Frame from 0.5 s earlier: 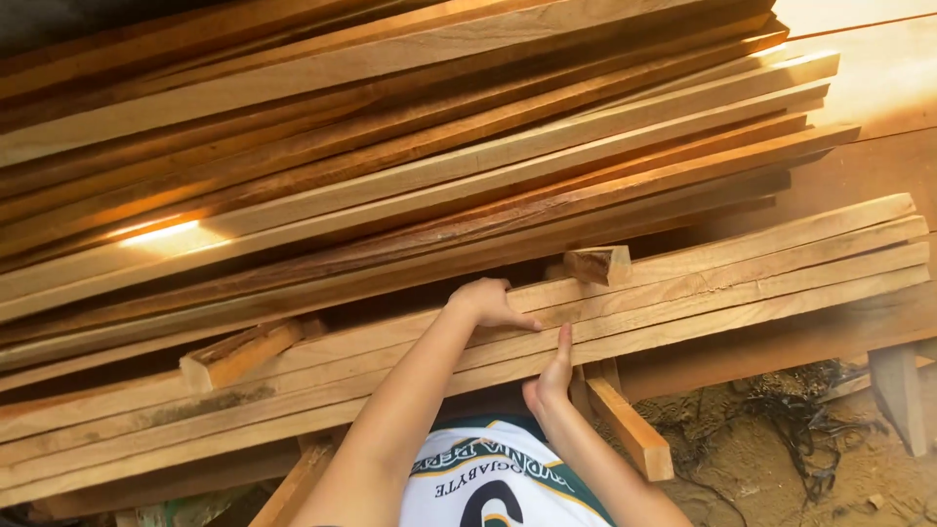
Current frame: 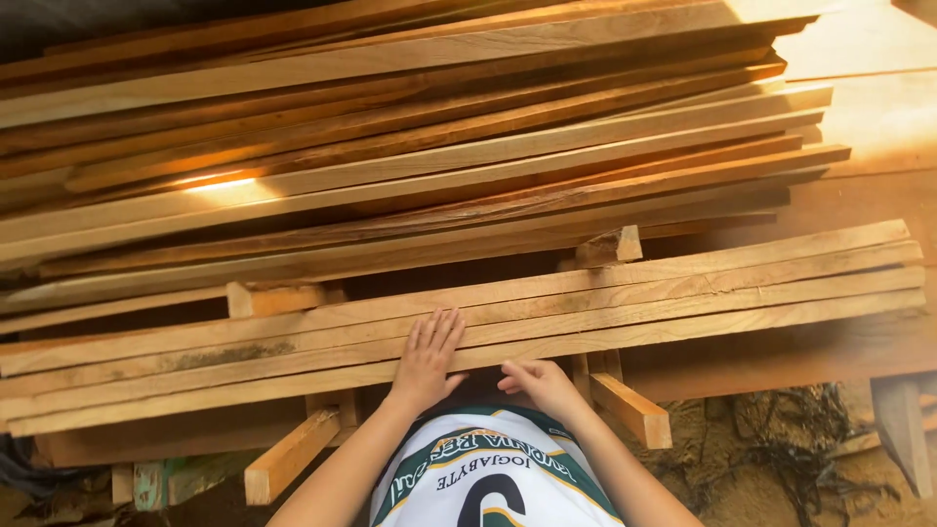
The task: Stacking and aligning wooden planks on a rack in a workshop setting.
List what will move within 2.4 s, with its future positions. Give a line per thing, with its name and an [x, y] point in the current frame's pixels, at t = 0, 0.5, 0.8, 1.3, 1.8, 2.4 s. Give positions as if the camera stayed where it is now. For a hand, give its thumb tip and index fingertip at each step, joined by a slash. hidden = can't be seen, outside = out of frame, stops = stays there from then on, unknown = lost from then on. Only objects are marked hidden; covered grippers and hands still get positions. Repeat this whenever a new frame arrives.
bundle of light wooden planks: [461, 325] [453, 342] [440, 347] [402, 332] [436, 317] [446, 314]
left hand: [463, 378]/[464, 321] [444, 388]/[453, 332] [458, 393]/[442, 340] [75, 448]/[75, 423] [179, 392]/[224, 364] [184, 385]/[234, 361]
right hand: [505, 367]/[503, 370] [475, 378]/[460, 330] [461, 391]/[458, 334] [253, 370]/[258, 341] [188, 335]/[258, 330] [156, 322]/[213, 320]

